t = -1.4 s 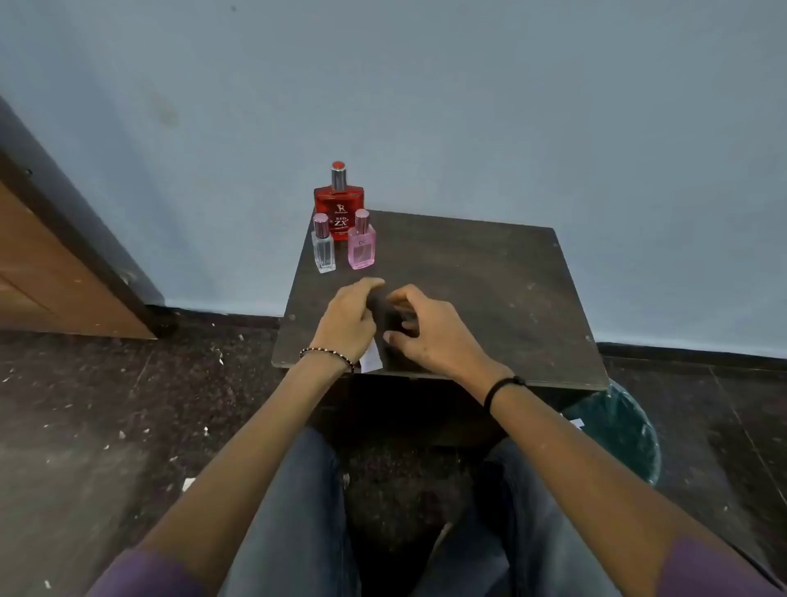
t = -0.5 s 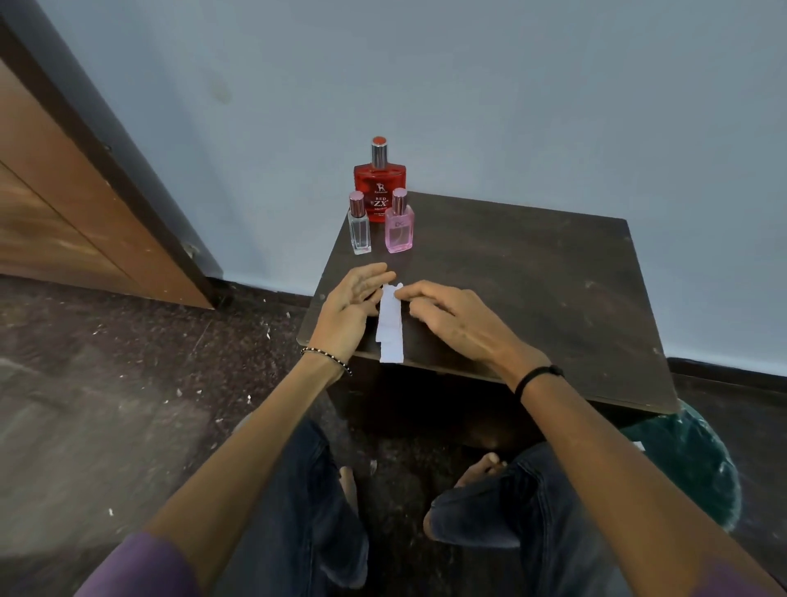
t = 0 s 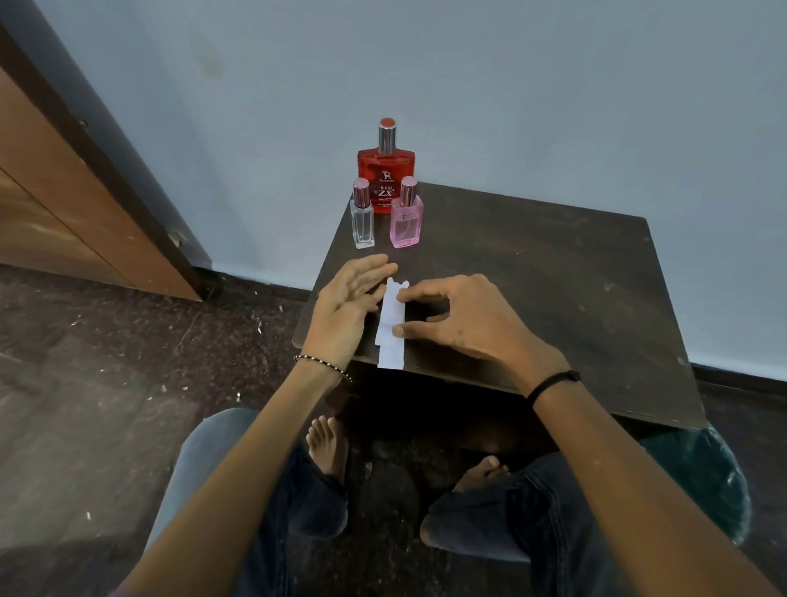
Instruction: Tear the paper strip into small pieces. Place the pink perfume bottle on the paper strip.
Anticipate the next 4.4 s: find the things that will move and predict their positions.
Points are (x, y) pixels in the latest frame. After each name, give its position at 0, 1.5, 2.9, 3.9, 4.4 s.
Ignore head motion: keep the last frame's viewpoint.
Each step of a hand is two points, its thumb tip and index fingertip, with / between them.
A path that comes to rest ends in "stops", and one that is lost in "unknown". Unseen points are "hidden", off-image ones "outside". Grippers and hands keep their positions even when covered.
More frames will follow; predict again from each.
pink perfume bottle: (406, 222) (406, 222) (406, 222) (464, 241) (457, 258)
cap of the pink perfume bottle: (408, 190) (408, 190) (408, 190) (463, 196) (437, 218)
small white paper piece: hidden (414, 286) (407, 271) (420, 270) hidden
long white paper strip: (391, 325) (405, 327) (406, 316) stops
left hand: (370, 303)/(385, 265) (401, 296)/(395, 295) (390, 249)/(405, 275) (404, 259)/(412, 248) (423, 215)/(438, 233)
right hand: (393, 326)/(396, 293) (411, 290)/(412, 283) (436, 249)/(433, 229) (446, 240)/(448, 229) (438, 248)/(431, 242)

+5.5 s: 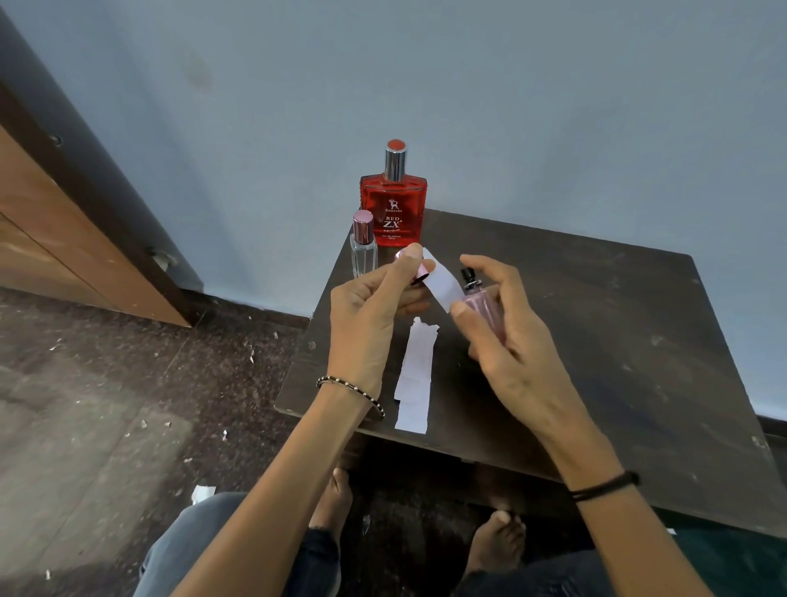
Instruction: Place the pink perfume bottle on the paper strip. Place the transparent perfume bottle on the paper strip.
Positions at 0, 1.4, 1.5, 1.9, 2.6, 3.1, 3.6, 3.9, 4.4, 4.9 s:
pink perfume bottle: (486, 313) (497, 333) (488, 338) (452, 325) (468, 310) (540, 251) (509, 236) (501, 244) stops
cap of the pink perfume bottle: (418, 271) (424, 279) (422, 277) (430, 277) (453, 258) (544, 200) (531, 199) (513, 214) stops
small white paper piece: (441, 282) (449, 293) (444, 290) (463, 288) (436, 266) (481, 282) (493, 283) stops
left hand: (413, 254)/(431, 266) (423, 260)/(437, 280) (419, 258)/(433, 277) (425, 262)/(444, 277) (410, 248)/(437, 263) (463, 271)/(470, 260) (488, 270)/(461, 248) (485, 266)/(457, 241) (455, 271)/(450, 259) (416, 304)/(419, 298)
right hand: (454, 302)/(463, 259) (488, 304)/(462, 321) (470, 308)/(456, 333) (446, 315)/(431, 322) (477, 309)/(458, 306) (528, 259)/(537, 244) (502, 245)/(521, 226) (492, 258)/(508, 235) (513, 283)/(533, 248) (403, 390)/(418, 328)

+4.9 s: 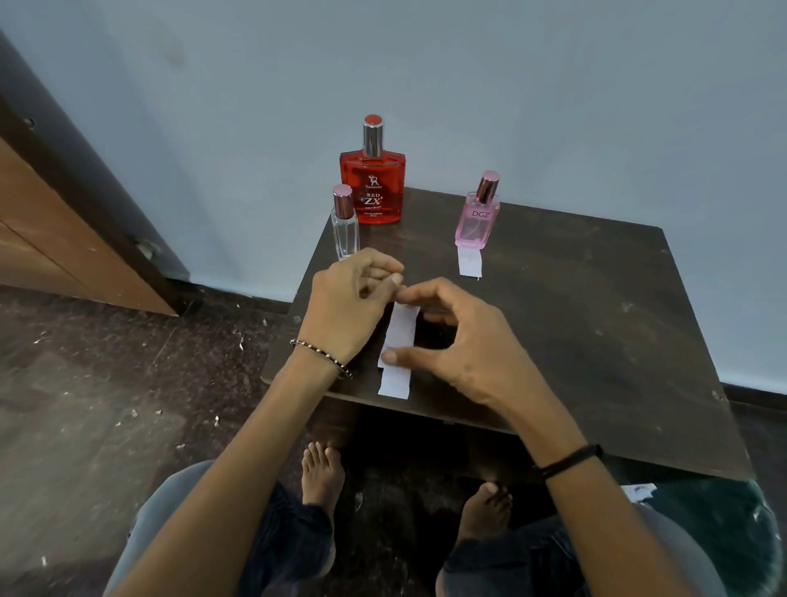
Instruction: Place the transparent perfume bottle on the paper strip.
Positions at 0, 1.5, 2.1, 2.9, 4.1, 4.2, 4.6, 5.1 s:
transparent perfume bottle: (346, 234) (346, 234) (346, 234) (346, 234) (346, 234) (346, 234) (344, 233) (389, 209)
pink cap of the transparent perfume bottle: (343, 201) (343, 201) (343, 201) (343, 201) (343, 201) (343, 201) (344, 202) (416, 176)
small white paper piece: hidden hidden hidden hidden (406, 282) (401, 282) (398, 304) (391, 283)
long white paper strip: (398, 348) (418, 350) (417, 349) (411, 351) stops
left hand: (396, 277)/(400, 272) (412, 317)/(413, 281) (412, 317)/(414, 272) (414, 321)/(412, 261) (395, 266)/(397, 270) (393, 263)/(394, 270) (385, 269)/(388, 278) (383, 262)/(383, 274)
right hand: (384, 357)/(398, 299) (430, 313)/(436, 301) (427, 314)/(424, 309) (441, 301)/(436, 302) (428, 296)/(419, 276) (434, 274)/(422, 255) (312, 229)/(353, 213) (370, 194)/(391, 200)

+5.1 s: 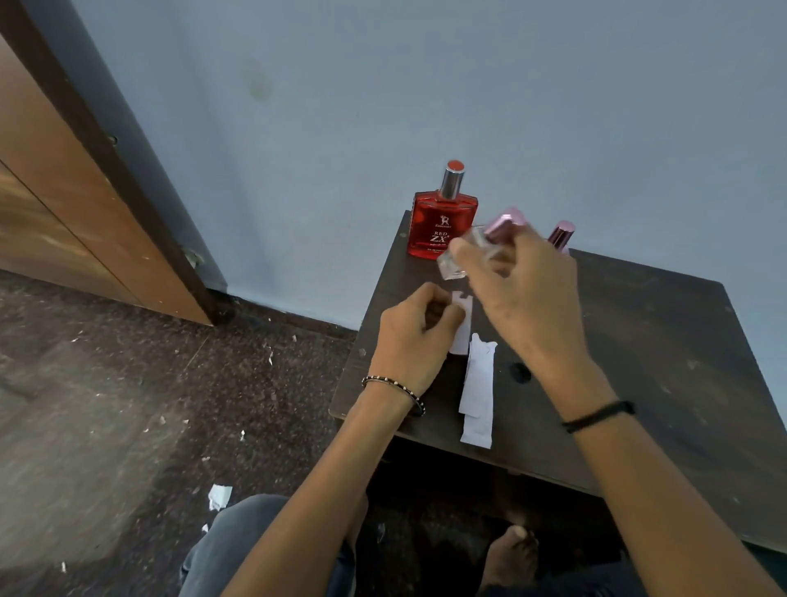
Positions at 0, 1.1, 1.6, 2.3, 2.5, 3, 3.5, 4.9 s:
transparent perfume bottle: (467, 252) (523, 348) (541, 353) (526, 338) (522, 340) (512, 348) (518, 346) (538, 320)
pink cap of the transparent perfume bottle: (504, 225) (512, 296) (474, 280) (487, 295) (483, 295) (481, 299) (480, 299) (485, 293)
small white paper piece: (461, 324) (492, 312) (474, 303) (489, 320) (488, 319) (488, 320) (488, 318) (498, 310)
left hand: (454, 302)/(453, 313) (480, 296)/(500, 288) (467, 263)/(484, 273) (484, 279)/(494, 288) (482, 280)/(493, 291) (482, 282)/(493, 295) (481, 282)/(490, 294) (482, 278)/(495, 283)
right hand: (457, 239)/(473, 245) (506, 330)/(485, 334) (541, 319)/(484, 328) (500, 330)/(504, 289) (494, 335)/(496, 291) (486, 341)/(492, 301) (491, 338)/(498, 301) (528, 321)/(537, 295)

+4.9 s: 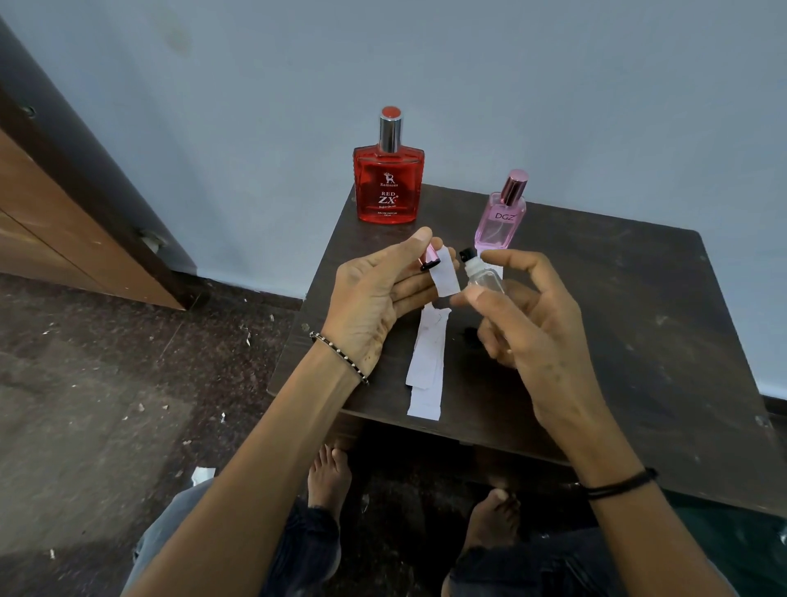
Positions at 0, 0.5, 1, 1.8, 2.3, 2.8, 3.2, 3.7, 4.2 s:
transparent perfume bottle: (487, 282) (483, 312) (478, 308) (471, 302) (476, 303) (514, 301) (606, 269) (612, 232) (586, 238)
pink cap of the transparent perfume bottle: (429, 256) (437, 262) (435, 263) (433, 250) (456, 258) (494, 249) (614, 206) (647, 189) (612, 199)
small white paper piece: (444, 273) (446, 286) (447, 283) (446, 252) (463, 271) (482, 291) (543, 282) (575, 294) (575, 286)
left hand: (424, 239)/(441, 244) (434, 243)/(448, 254) (433, 244)/(449, 257) (421, 235)/(440, 242) (447, 248)/(462, 257) (445, 233)/(476, 261) (526, 264)/(534, 256) (558, 289)/(554, 275) (552, 275)/(553, 269)
right hand: (472, 283)/(483, 254) (452, 310)/(453, 259) (452, 300)/(460, 258) (461, 296)/(469, 277) (480, 279)/(479, 280) (508, 288)/(509, 283) (608, 250)/(608, 252) (617, 228)/(633, 208) (590, 234)/(602, 213)

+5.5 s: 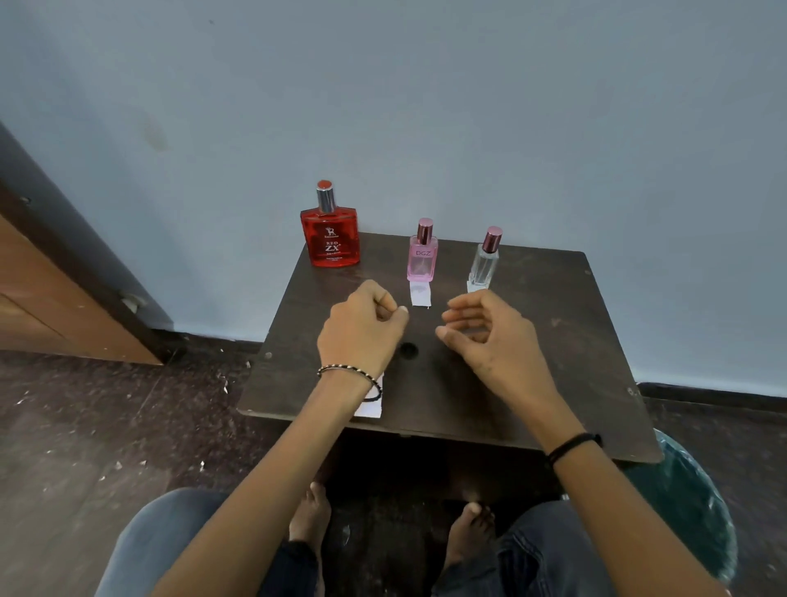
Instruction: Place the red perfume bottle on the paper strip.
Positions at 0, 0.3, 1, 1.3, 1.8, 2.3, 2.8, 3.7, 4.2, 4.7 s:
long white paper strip: (371, 401) (371, 401) (361, 367) (360, 365) (355, 369) (364, 368) (377, 342) stops
left hand: (401, 306)/(392, 312) (339, 324)/(351, 313) (344, 337)/(362, 318) (336, 335)/(359, 317) (338, 334)/(360, 318) (361, 322)/(365, 316) (376, 333)/(372, 329) (375, 333)/(379, 338) (375, 328)/(378, 332) (379, 329)/(382, 330)
right hand: (439, 331)/(450, 308) (353, 388)/(370, 323) (371, 361)/(377, 331) (360, 376)/(372, 345) (359, 368)/(355, 349) (390, 320)/(384, 313) (405, 308)/(397, 309) (397, 323)/(402, 323) (413, 311)/(418, 311) (423, 311)/(422, 311)

